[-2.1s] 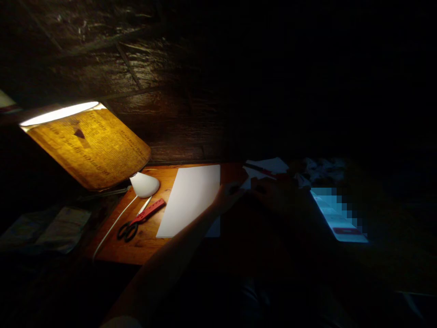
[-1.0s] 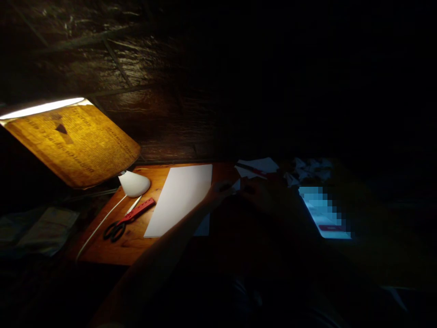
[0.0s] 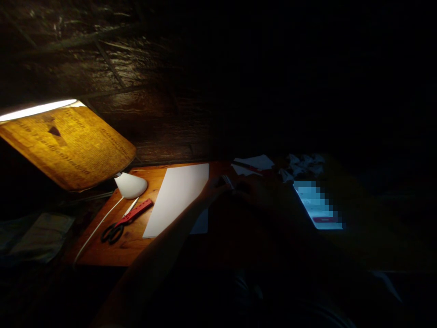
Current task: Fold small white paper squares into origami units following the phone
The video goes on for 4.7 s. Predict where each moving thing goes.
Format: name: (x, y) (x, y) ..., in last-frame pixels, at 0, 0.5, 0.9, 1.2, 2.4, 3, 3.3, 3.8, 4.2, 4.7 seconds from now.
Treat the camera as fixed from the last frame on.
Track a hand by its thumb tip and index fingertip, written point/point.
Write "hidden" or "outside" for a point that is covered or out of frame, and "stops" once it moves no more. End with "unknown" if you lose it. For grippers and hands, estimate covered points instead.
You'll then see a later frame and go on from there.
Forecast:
small folded white paper: (228, 182) (230, 184) (230, 185) (232, 187) (233, 185) (234, 187) (232, 191) (234, 188) stops
left hand: (233, 186)/(231, 184) (230, 186)/(232, 184) (232, 187)/(229, 182) (230, 186)/(225, 184) (234, 186)/(232, 188) (234, 188)/(230, 191) (234, 187)/(228, 192) (235, 189)/(231, 192) (236, 189)/(234, 191) (235, 189)/(234, 190)
right hand: (235, 192)/(232, 187) (237, 181)/(237, 188) (238, 182)/(238, 190) (233, 191)/(233, 191) (237, 187)/(234, 177) (237, 186)/(240, 190) (238, 191)/(236, 191) (236, 186)/(236, 189) (234, 185)/(236, 189) (233, 185)/(239, 191)

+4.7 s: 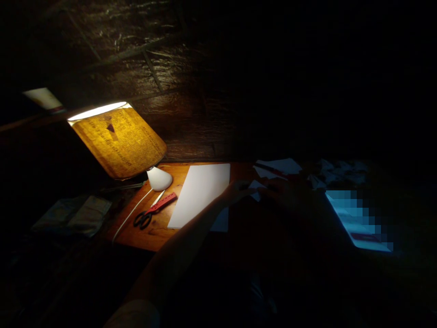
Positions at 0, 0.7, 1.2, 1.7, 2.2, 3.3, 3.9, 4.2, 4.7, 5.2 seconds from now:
left hand: (259, 191)/(257, 192) (259, 189)/(256, 192) (258, 191)/(257, 191) (258, 186)/(256, 188) (259, 182)/(256, 186) (260, 184)/(257, 185) (260, 183)/(257, 184) stops
right hand: (258, 187)/(264, 194) (262, 187)/(264, 189) (263, 188)/(262, 191) (263, 188)/(262, 188) (262, 187)/(263, 191) (266, 183)/(264, 184) (269, 183)/(264, 180) stops

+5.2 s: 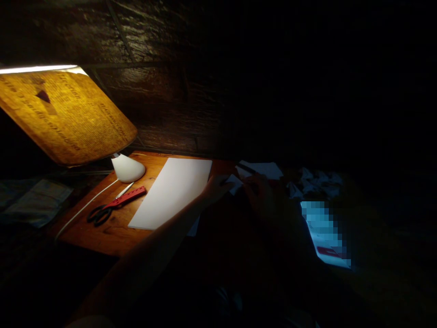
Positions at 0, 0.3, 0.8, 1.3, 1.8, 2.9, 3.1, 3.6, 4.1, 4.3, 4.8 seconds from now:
left hand: (235, 185)/(235, 186) (234, 184)/(234, 185) (235, 187)/(235, 187) (234, 183)/(235, 184) (236, 184)/(236, 186) (236, 188)/(234, 191) (236, 191)/(235, 193) (237, 192)/(236, 193) stops

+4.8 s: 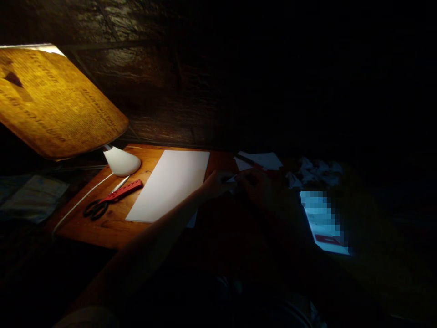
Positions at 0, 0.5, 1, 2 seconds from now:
left hand: (237, 185)/(235, 187) (236, 186)/(236, 187) (236, 186)/(236, 188) (237, 177)/(232, 178)

